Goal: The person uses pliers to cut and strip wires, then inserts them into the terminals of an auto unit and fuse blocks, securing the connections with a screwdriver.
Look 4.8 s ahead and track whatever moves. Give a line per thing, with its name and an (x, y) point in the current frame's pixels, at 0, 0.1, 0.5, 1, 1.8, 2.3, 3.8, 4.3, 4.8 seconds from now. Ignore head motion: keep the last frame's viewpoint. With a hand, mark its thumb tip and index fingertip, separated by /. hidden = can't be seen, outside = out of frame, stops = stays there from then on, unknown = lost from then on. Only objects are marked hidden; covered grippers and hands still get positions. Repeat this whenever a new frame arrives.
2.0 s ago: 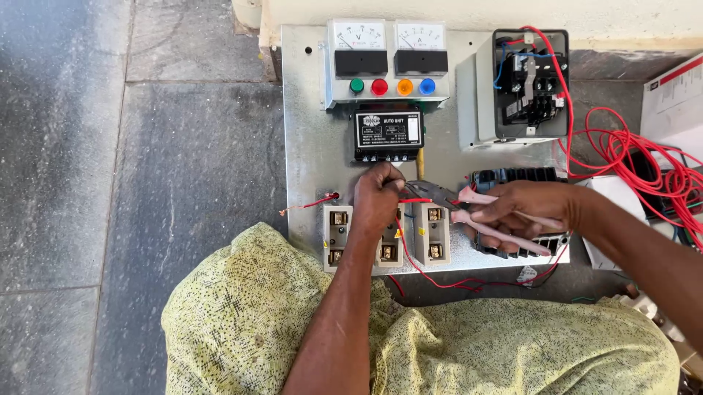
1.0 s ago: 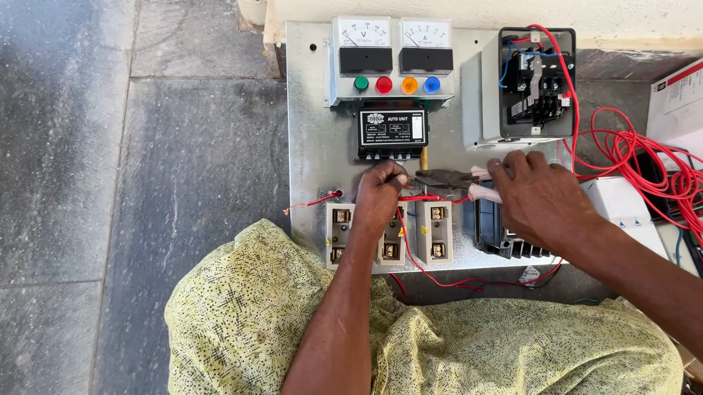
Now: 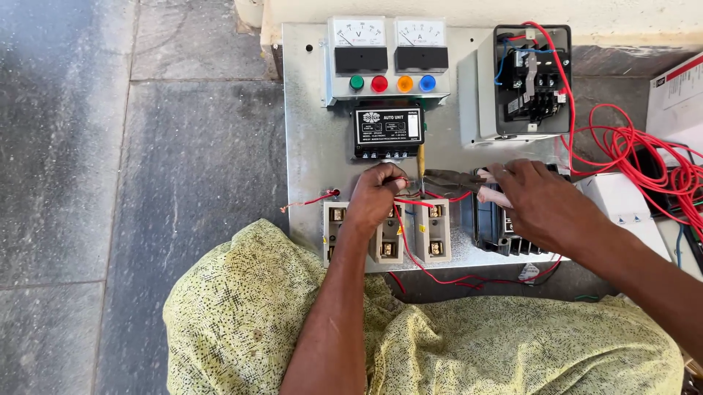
pliers with pink handles: (483, 185) (481, 186) (475, 191) (486, 194) (476, 219) (474, 197) (449, 164) (454, 167) (454, 167)
green-handled screwdriver with yellow shaft: (421, 149) (421, 149) (421, 149) (421, 149) (421, 149) (421, 149) (421, 149) (436, 135) (443, 136)
left hand: (404, 182)/(408, 182) (404, 182)/(408, 182) (408, 183)/(411, 184) (404, 185)/(407, 183) (407, 183)/(410, 183) (405, 182)/(408, 182) (392, 176)/(398, 170) (392, 175)/(395, 164) (382, 173)/(387, 159)
right hand: (516, 211)/(498, 168) (508, 211)/(496, 164) (507, 201)/(499, 177) (487, 218)/(486, 187) (478, 229)/(476, 241) (504, 215)/(499, 176) (434, 171)/(457, 142) (436, 151)/(444, 158) (455, 166)/(444, 178)

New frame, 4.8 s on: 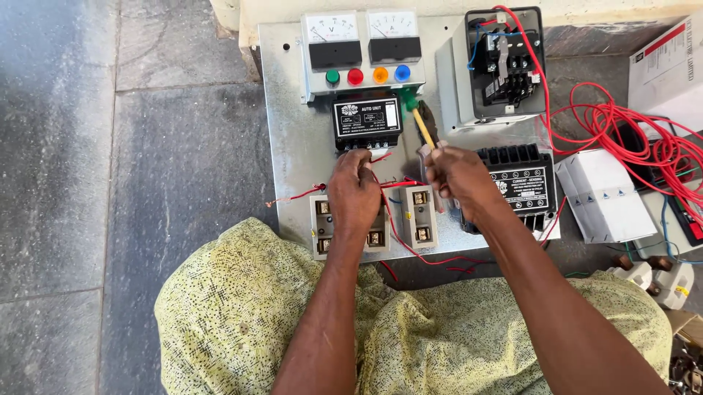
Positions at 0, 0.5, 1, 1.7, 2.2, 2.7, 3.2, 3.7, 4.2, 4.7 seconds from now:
green-handled screwdriver with yellow shaft: (421, 124) (428, 138) (494, 170) (438, 114) (431, 109) (421, 113) (470, 127) (455, 195) (449, 206) (487, 160)
left hand: (363, 166)/(367, 152) (365, 170)/(369, 154) (375, 170)/(377, 156) (376, 163)/(378, 157) (379, 165)/(373, 165) (378, 167)/(373, 166) (422, 177)/(409, 149) (446, 201)/(449, 202) (442, 219)/(445, 225) (411, 189)/(414, 196)
right hand: (436, 154)/(427, 167) (452, 183)/(443, 197) (459, 161)/(463, 165) (441, 98)/(460, 86) (439, 90)/(485, 66) (424, 96)/(465, 71) (495, 88)/(554, 54) (467, 108)/(458, 133) (453, 131)/(444, 141) (552, 68)/(543, 100)

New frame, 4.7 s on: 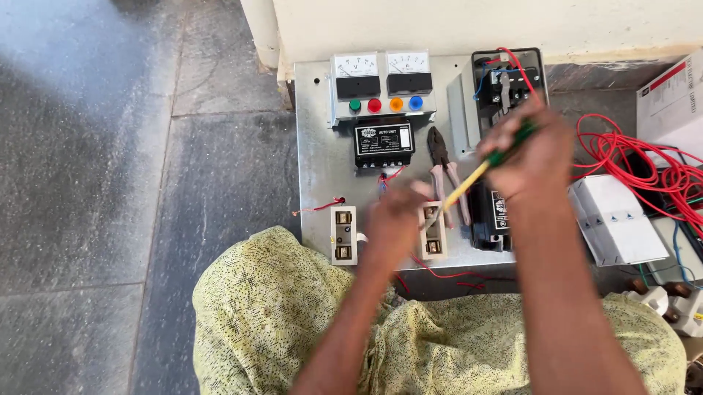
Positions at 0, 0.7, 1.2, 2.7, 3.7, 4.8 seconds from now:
green-handled screwdriver with yellow shaft: (484, 166) (458, 119) (439, 119) (412, 123) stops
left hand: (422, 194)/(424, 201) (395, 177)/(389, 176) (392, 175)/(388, 167) (383, 170)/(386, 173) (384, 182)/(387, 169) (386, 174)/(382, 174)
right hand: (538, 94)/(531, 119) (525, 62)/(505, 87) (489, 60)/(476, 92) (427, 73)/(422, 109) (437, 72)/(431, 106) (432, 76)/(426, 111)

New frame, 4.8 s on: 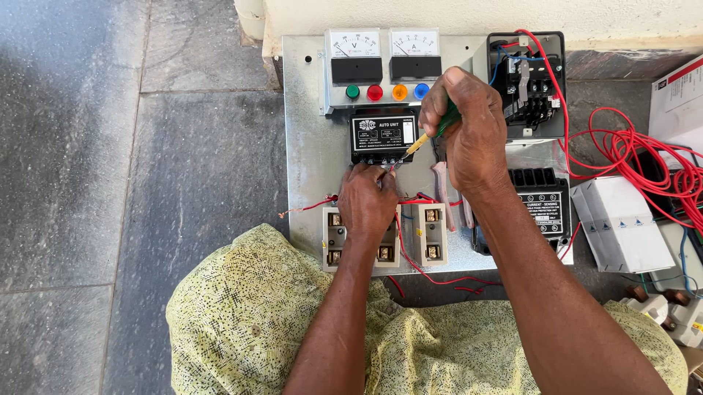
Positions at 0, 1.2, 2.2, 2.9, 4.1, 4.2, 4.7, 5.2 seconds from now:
green-handled screwdriver with yellow shaft: (429, 134) (432, 133) (435, 135) (428, 133) (410, 154) (414, 150) (436, 130) (422, 139)
left hand: (388, 176)/(383, 175) (373, 172)/(375, 165) (377, 174)/(378, 171) (386, 176)/(384, 177) stops
right hand: (456, 74)/(444, 116) (466, 75)/(449, 113) (477, 83)/(454, 118) (491, 83)/(460, 110) (429, 105)/(426, 145) (390, 150)/(406, 171) (502, 62)/(471, 107) (460, 90)/(445, 137)

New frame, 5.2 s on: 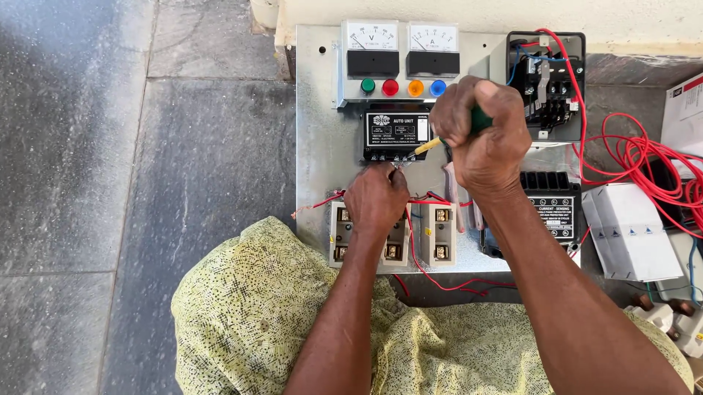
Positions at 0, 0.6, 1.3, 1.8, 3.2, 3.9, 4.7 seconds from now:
green-handled screwdriver with yellow shaft: (444, 137) (445, 138) (438, 144) (436, 147) (439, 149) (438, 153) (435, 154)
right hand: (488, 89)/(467, 136) (497, 91)/(472, 135) (459, 126)/(487, 130) (448, 150)/(462, 123) (452, 153)/(460, 133) (452, 157)/(468, 138) (453, 167)/(465, 134)

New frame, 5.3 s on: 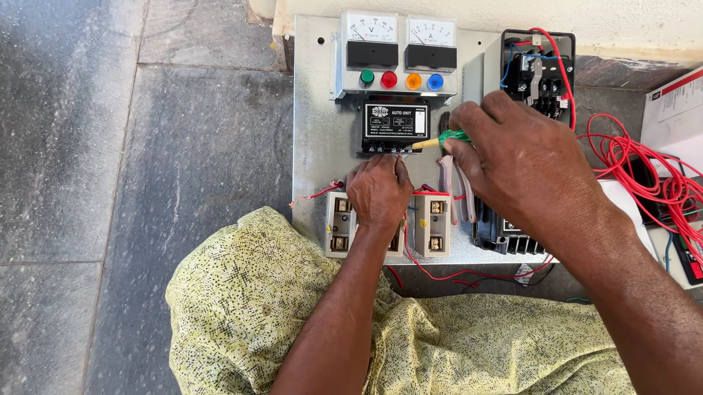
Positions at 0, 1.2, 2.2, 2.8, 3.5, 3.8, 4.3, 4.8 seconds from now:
green-handled screwdriver with yellow shaft: (440, 140) (437, 138) (428, 130) (437, 139) (434, 136) stops
right hand: (454, 147)/(461, 122) (462, 149)/(454, 116) (433, 118)/(439, 91) (440, 119)/(453, 89) (437, 104)/(444, 107) (460, 78)/(468, 121) (455, 97)/(452, 132) (459, 89)/(445, 133)

